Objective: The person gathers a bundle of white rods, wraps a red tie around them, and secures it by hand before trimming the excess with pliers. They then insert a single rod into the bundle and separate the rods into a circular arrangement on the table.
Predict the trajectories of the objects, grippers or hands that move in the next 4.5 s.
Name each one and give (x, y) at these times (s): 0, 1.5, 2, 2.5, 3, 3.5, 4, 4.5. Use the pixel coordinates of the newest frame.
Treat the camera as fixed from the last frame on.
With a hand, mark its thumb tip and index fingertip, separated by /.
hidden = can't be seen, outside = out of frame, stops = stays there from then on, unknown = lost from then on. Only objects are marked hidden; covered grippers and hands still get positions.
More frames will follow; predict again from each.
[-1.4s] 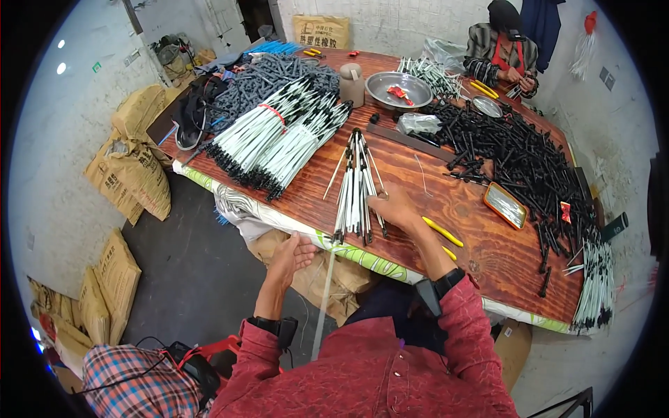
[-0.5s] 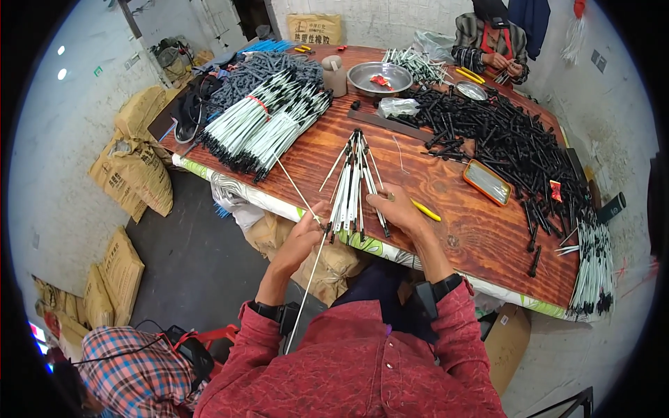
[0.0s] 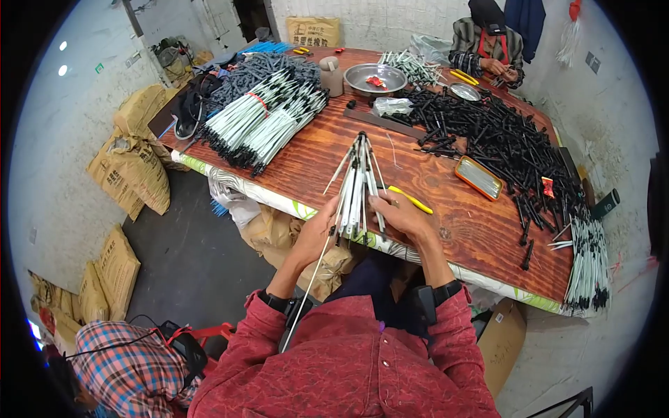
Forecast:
bundle of white ribs joined at a black hub: (356, 188) (319, 173) (304, 149) (291, 156) stops
yellow-handled pliers: (408, 202) (408, 202) (389, 192) (469, 221) (468, 219) (471, 221) (482, 222) (491, 233)
thin tie wire: (393, 149) (393, 149) (393, 149) (393, 149) (393, 149) (393, 149) (439, 188) (472, 201)
left hand: (339, 217)/(335, 194) (334, 171)/(326, 147) (295, 173)/(310, 158) (360, 186)/(364, 167) (394, 189)/(383, 158) (416, 206)/(419, 173) (427, 250)/(439, 212) (454, 259)/(473, 216)
right hand: (370, 202)/(372, 205) (323, 177)/(328, 169) (396, 213)/(397, 200) (474, 237)/(477, 227) (471, 237)/(475, 228) (472, 237)/(477, 227) (478, 238)/(484, 231) (465, 238)/(474, 222)

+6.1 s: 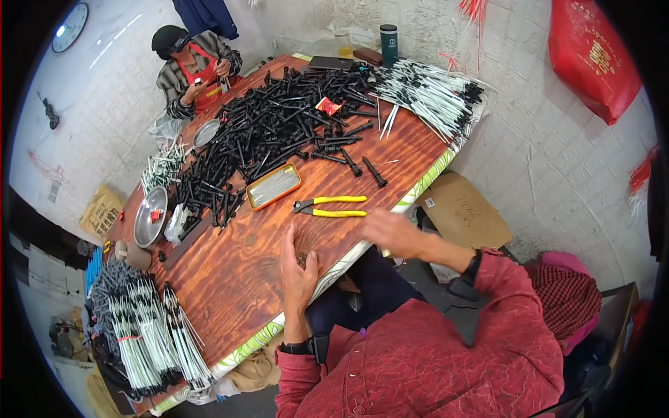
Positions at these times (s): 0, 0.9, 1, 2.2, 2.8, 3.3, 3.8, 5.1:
yellow-handled pliers: (327, 207) (327, 207) (327, 207) (332, 191) (319, 178) stops
left hand: (311, 254)/(291, 226) (310, 258)/(307, 238) (311, 258)/(308, 238) (370, 193)/(367, 177) (355, 167)/(351, 155) (378, 175)/(379, 166) (376, 180)/(377, 171) (385, 170)/(389, 164)
right hand: (376, 234)/(370, 229) (355, 139)/(353, 134) (360, 134)/(358, 129) (412, 117)/(415, 93) (418, 116)/(413, 101) (425, 69)/(436, 65) (415, 79)/(431, 75) (421, 143)/(420, 138)

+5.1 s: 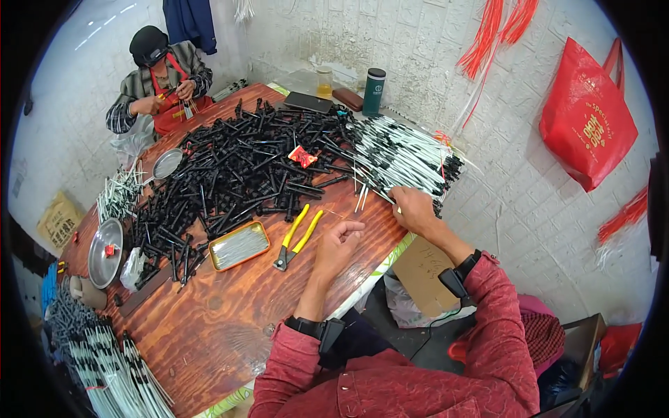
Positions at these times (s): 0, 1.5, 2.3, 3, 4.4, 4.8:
handful of white ribs with black joints: (385, 195) (339, 233) (333, 233) (346, 237) (349, 238) (347, 243)
left hand: (358, 234)/(362, 227) (324, 210)/(343, 210) (312, 216)/(313, 207) (315, 217)/(317, 207) (316, 216)/(323, 209) (317, 214)/(326, 210)
right hand: (395, 203)/(395, 198) (362, 237)/(368, 230) (403, 194)/(409, 187) (409, 216)/(411, 209) (403, 244)/(403, 229) (389, 264)/(373, 269)

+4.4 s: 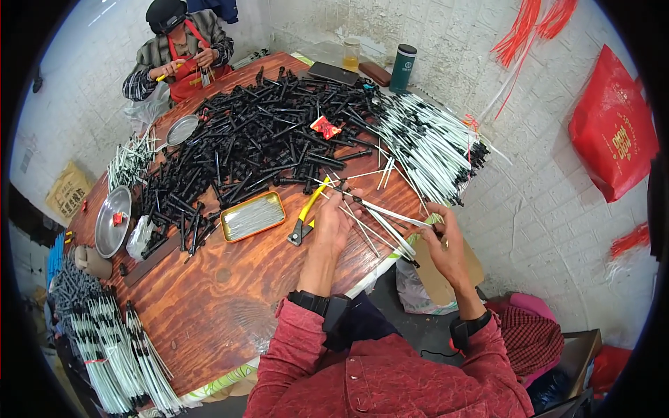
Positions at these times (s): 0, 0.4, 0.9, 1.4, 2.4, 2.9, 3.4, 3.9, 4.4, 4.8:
handful of white ribs with black joints: (371, 216) (369, 221) (366, 217) (366, 215) (350, 237) (344, 236) (359, 234) (350, 236) stops
white folding rib with black joints: hidden hidden hidden hidden hidden hidden hidden (420, 183) (415, 191) (404, 194)
left hand: (337, 190)/(345, 184) (340, 188)/(350, 184) (333, 185)/(342, 180) (328, 179)/(341, 175) (332, 183)/(342, 181) (323, 184)/(330, 182) (333, 184)/(340, 182) stops
right hand: (425, 229)/(427, 212) (411, 248)/(392, 251) (434, 227)/(425, 227) (407, 238)/(413, 238) (372, 261)/(369, 249) (426, 206)/(430, 206) (438, 211)/(451, 207) (438, 194)/(438, 194) (442, 211)/(445, 207) (423, 222)/(418, 229)

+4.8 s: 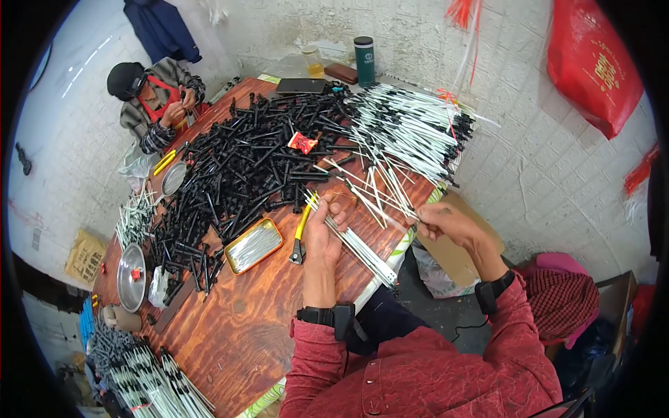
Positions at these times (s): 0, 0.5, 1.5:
handful of white ribs with black joints: (353, 241) (355, 237) (354, 223)
right hand: (419, 212)/(417, 220) (414, 254)/(411, 257) (397, 256)/(406, 257)

